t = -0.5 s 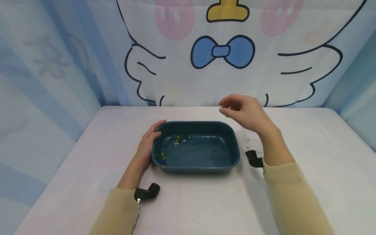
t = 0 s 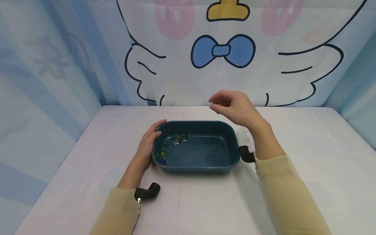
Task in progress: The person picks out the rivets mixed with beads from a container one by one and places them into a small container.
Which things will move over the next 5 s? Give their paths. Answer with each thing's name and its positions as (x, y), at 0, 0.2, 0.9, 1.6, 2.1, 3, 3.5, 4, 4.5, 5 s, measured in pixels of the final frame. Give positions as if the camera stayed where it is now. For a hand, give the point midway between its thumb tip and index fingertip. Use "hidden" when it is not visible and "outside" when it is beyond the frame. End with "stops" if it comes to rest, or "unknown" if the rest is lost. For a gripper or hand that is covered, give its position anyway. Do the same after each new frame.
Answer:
right hand: (212, 105) (207, 104) (192, 112) (182, 125) (183, 131) (184, 138) (185, 141) (187, 145) (187, 148) (188, 149)

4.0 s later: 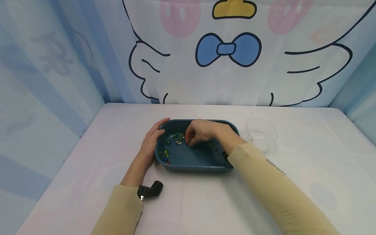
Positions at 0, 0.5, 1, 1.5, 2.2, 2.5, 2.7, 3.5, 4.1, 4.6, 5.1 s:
small silver rivet: (188, 144) hidden hidden hidden (188, 139) (187, 133) (188, 127) (205, 115) (233, 112) (252, 115) (262, 118)
right hand: (190, 144) (190, 148) (191, 148) (192, 149) (189, 141) (190, 133) (190, 127) (206, 116) (233, 114) (251, 116) (262, 118)

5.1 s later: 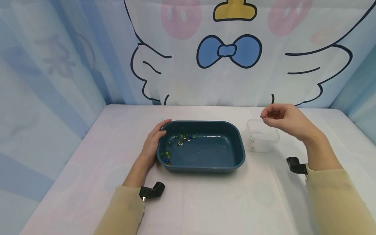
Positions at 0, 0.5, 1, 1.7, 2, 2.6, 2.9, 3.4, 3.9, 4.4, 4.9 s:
small silver rivet: (263, 119) (266, 124) (256, 145) stops
right hand: (263, 119) (266, 123) (265, 122) (253, 116) (241, 112) (217, 110) (206, 111) (195, 116) (186, 123) (182, 135) (182, 140)

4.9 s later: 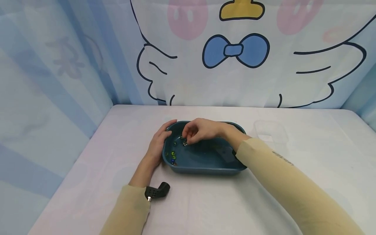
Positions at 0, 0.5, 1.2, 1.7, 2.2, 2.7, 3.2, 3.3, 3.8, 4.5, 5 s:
small silver rivet: (186, 144) (185, 145) (186, 146) (186, 146) (186, 145) (186, 145) (186, 137) (187, 134) (197, 125) (216, 121) (235, 122)
right hand: (187, 140) (186, 144) (188, 147) (188, 148) (191, 149) (188, 145) (188, 136) (187, 133) (197, 125) (217, 122) (236, 123)

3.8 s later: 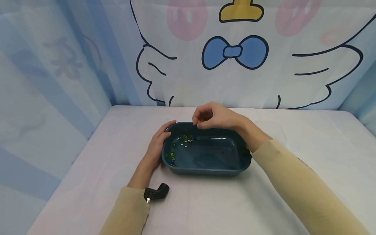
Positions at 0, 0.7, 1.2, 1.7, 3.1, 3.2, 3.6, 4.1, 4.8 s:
small silver rivet: (196, 126) (215, 122) (235, 123) (254, 124) (265, 149) (265, 149) hidden hidden hidden
right hand: (197, 126) (216, 123) (235, 124) (253, 125) (267, 128) (267, 127) (264, 124) (248, 120) (222, 120)

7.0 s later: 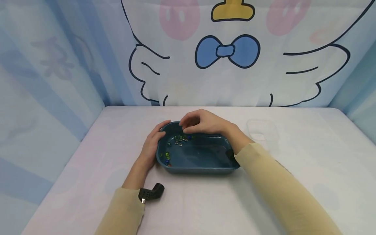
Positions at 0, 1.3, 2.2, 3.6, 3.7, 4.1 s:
right hand: (183, 128) (182, 146) (183, 148) (185, 147) (184, 145) (183, 140)

